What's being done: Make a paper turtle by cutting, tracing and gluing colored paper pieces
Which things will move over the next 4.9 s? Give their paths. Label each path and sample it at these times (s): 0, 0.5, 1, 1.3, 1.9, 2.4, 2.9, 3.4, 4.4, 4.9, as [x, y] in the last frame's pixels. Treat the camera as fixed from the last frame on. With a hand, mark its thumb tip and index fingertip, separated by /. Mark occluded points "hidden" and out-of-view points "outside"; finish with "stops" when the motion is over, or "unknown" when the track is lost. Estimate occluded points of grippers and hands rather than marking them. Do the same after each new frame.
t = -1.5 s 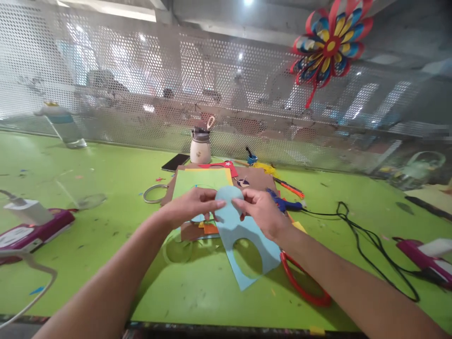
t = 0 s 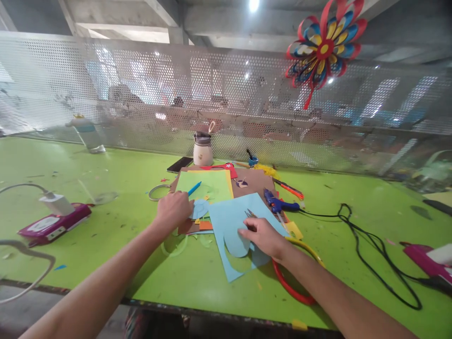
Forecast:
plain light blue paper circle: [237, 240] [237, 243] [237, 237] [241, 225] [247, 203] [247, 207] [247, 208] stops
paper turtle with yellow legs: [200, 209] [200, 209] [197, 200] [197, 194] [243, 195] [245, 201] [246, 205] stops
left hand: [192, 204]/[189, 198] [191, 204]/[188, 202] [188, 191]/[185, 190] [189, 198]/[185, 193] [240, 207]/[239, 203] [240, 209]/[237, 207] [242, 210]/[243, 209] [243, 208]/[244, 213] [240, 208]/[238, 212] [241, 209]/[240, 212]
right hand: [236, 230]/[248, 238] [236, 230]/[236, 230] [236, 226]/[235, 225] [245, 216]/[245, 221] [254, 199]/[262, 201] [253, 203]/[261, 209] [252, 205]/[260, 211] [251, 207]/[256, 210] [252, 204]/[251, 213] [251, 207]/[250, 213]

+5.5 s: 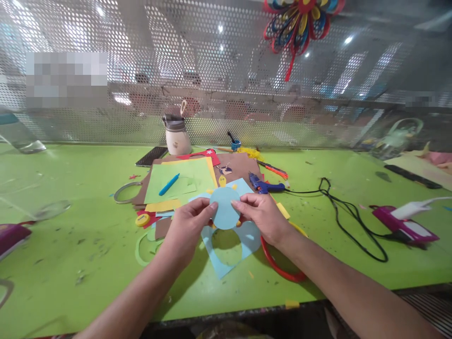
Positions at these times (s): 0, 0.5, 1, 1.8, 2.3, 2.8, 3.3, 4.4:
plain light blue paper circle: [225, 208] [224, 209] [224, 209] [234, 284] [208, 266] [213, 219] hidden hidden
paper turtle with yellow legs: [225, 205] [223, 205] [224, 206] [243, 274] [223, 268] [229, 220] [229, 218] [212, 206]
left hand: [222, 204]/[221, 210] [226, 207]/[223, 209] [225, 207]/[220, 211] [238, 255]/[240, 258] [236, 254]/[254, 269] [212, 203]/[221, 210] [230, 212]/[228, 228] [214, 205]/[217, 208]
right hand: [231, 203]/[233, 212] [232, 201]/[232, 212] [232, 202]/[233, 211] [241, 268]/[215, 225] [236, 255]/[237, 241] [236, 217]/[239, 209] [235, 214]/[238, 207] [232, 200]/[236, 197]

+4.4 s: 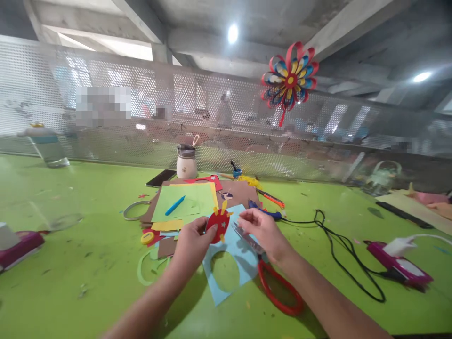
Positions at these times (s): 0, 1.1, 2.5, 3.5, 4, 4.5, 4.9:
plain light blue paper circle: hidden [224, 230] [229, 231] [228, 252] [230, 252] [227, 237] [222, 226]
paper turtle with yellow legs: [218, 226] [229, 228] [230, 227] [232, 247] [233, 246] [227, 233] [222, 223]
left hand: [220, 225]/[221, 228] [216, 234]/[217, 218] [227, 224]/[224, 235] [229, 246]/[228, 252] [232, 245]/[228, 251] [227, 229]/[219, 236] [221, 220]/[213, 227]
right hand: [236, 221]/[239, 219] [234, 219]/[232, 223] [236, 226]/[241, 235] [234, 229]/[236, 234] [237, 213]/[239, 220] [270, 198]/[273, 191] [234, 222]/[234, 233]

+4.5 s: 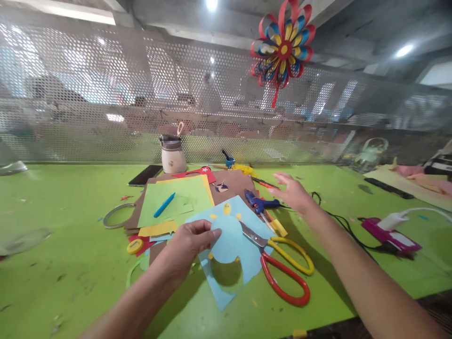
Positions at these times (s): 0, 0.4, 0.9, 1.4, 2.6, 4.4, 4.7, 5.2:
plain light blue paper circle: [226, 239] [219, 227] [222, 228] [221, 228] [203, 219] hidden [205, 242] [198, 229]
paper turtle with yellow legs: [226, 234] [219, 224] [222, 224] [220, 223] [231, 212] [224, 224] [223, 224] [214, 214]
left hand: [226, 231]/[217, 239] [217, 221]/[210, 230] [220, 224]/[216, 227] [218, 223]/[214, 230] [207, 216]/[204, 216] unknown
right hand: [268, 188]/[271, 180] [233, 221]/[234, 232] [231, 226]/[237, 236] [233, 221]/[238, 235] [242, 212]/[242, 218] [234, 221]/[238, 232] [232, 220]/[236, 232] [282, 265]/[268, 239]

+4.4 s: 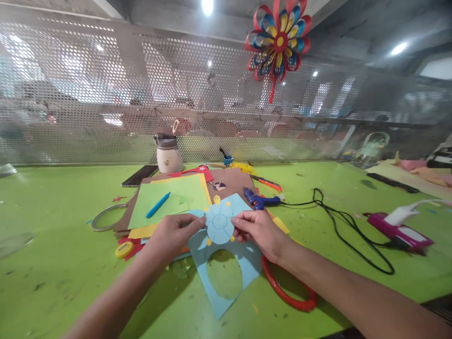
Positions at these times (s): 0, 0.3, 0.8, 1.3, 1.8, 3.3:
plain light blue paper circle: hidden [199, 243] [191, 228] [211, 254] [195, 262] [211, 257]
paper turtle with yellow legs: [220, 223] [219, 223] [210, 213] [227, 235] [232, 248] [232, 248]
red and yellow handled scissors: [268, 260] [268, 260] [271, 249] [282, 257] [278, 253] [278, 253]
dark blue glue gun: [260, 201] [260, 201] [260, 201] [260, 201] [260, 202] [268, 223]
right hand: [230, 218]/[235, 231] [228, 218]/[232, 232] [284, 266]/[267, 238] [301, 279]/[280, 249] [258, 204]/[255, 197] [273, 231]/[262, 229]

